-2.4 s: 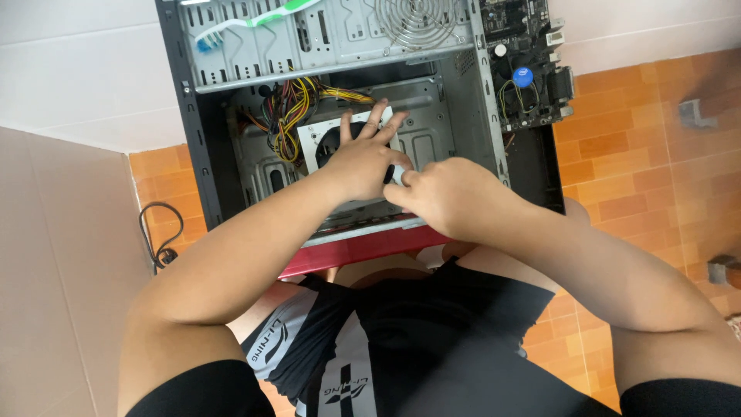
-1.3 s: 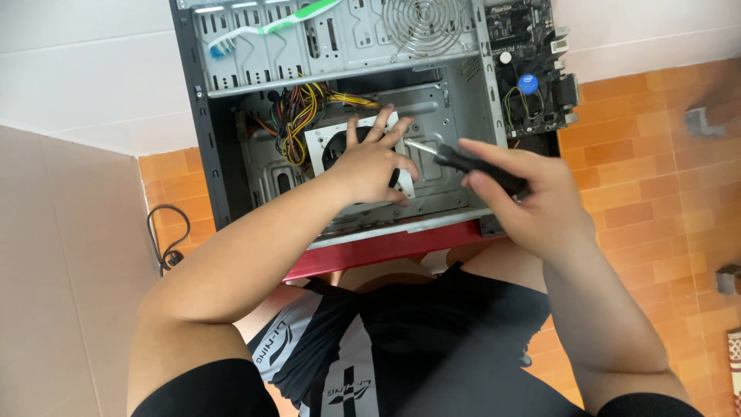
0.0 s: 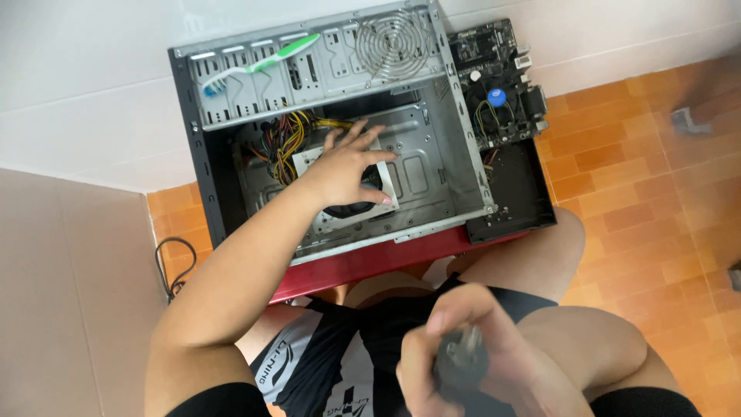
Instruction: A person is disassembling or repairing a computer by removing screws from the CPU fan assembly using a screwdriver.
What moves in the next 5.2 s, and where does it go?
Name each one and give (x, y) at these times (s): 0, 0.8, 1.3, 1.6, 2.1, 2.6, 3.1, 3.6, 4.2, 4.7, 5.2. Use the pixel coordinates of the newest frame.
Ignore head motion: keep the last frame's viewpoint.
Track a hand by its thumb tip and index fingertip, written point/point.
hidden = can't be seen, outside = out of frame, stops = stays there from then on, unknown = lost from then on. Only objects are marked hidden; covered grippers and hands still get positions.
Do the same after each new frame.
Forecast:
black-handled screwdriver: (461, 357) (385, 153) (317, 82) (317, 82) (319, 89) stops
left hand: (385, 207)/(394, 158) (365, 184)/(380, 136) (380, 174)/(369, 125) (381, 175)/(370, 126) (373, 174)/(371, 127) (379, 176)/(366, 124) (383, 167)/(366, 123) (376, 169)/(360, 124) stops
right hand: outside/(443, 328) (402, 170)/(376, 153) (327, 87)/(325, 76) (324, 88)/(321, 78) (380, 148)/(365, 162) (513, 376)/(522, 416) (536, 189)/(536, 189) (504, 226)/(505, 223) (508, 220)/(511, 214) (509, 217)/(511, 216) (505, 216)/(506, 213)

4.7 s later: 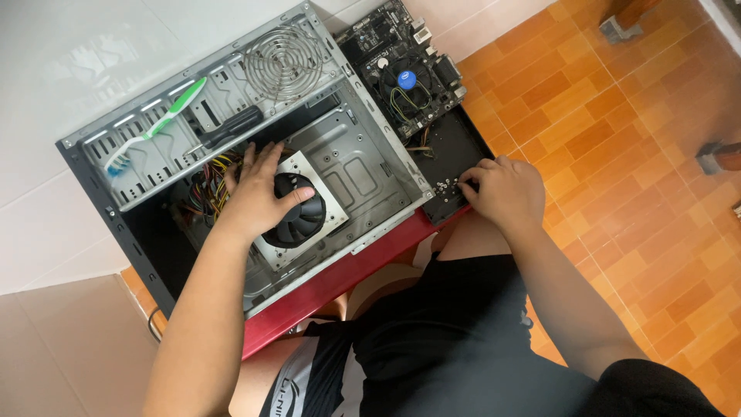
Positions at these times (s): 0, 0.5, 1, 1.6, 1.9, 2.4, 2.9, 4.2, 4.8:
small silver screw: hidden hidden (454, 181) (466, 177) (391, 186) (242, 215) (203, 230) (228, 247) hidden
left hand: (314, 189)/(280, 146) (312, 187)/(279, 145) (311, 187)/(278, 144) (312, 196)/(289, 150) (292, 187)/(288, 173) (236, 227)/(228, 217) (192, 239)/(182, 236) (221, 258)/(220, 251) (247, 261)/(253, 256)
right hand: (464, 186)/(466, 183) (461, 185)/(462, 181) (458, 185)/(455, 185) (465, 173)/(464, 177) (394, 186)/(389, 187) (253, 213)/(248, 216) (214, 222)/(212, 226) (280, 259)/(256, 242) (284, 258)/(270, 243)

